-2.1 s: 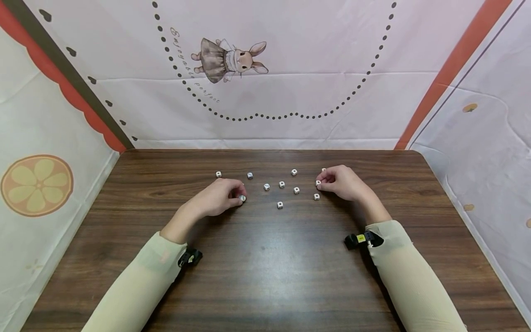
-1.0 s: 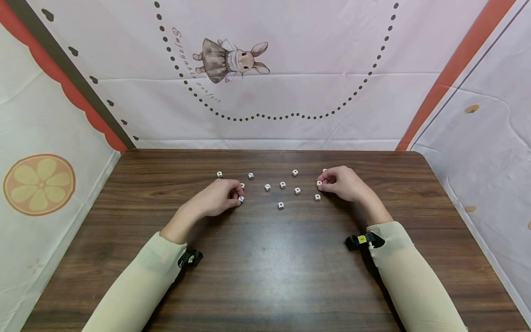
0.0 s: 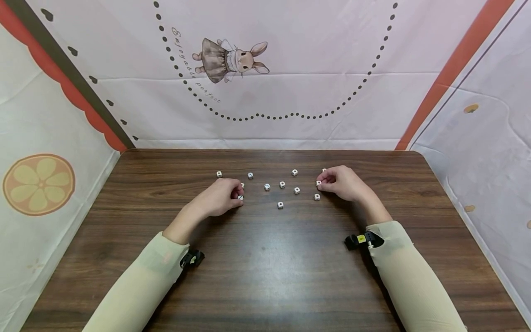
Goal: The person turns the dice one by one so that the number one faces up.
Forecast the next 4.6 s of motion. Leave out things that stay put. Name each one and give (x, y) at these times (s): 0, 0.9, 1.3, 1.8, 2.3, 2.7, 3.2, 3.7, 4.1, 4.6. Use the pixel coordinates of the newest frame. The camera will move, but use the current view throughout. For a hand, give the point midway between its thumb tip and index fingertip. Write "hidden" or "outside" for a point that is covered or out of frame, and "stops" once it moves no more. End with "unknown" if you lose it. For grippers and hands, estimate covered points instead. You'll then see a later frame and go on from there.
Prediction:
left hand: (238, 200) (237, 198) (235, 199) (235, 200) (235, 201) (236, 197) (239, 187) (241, 175) (243, 171) (247, 174)

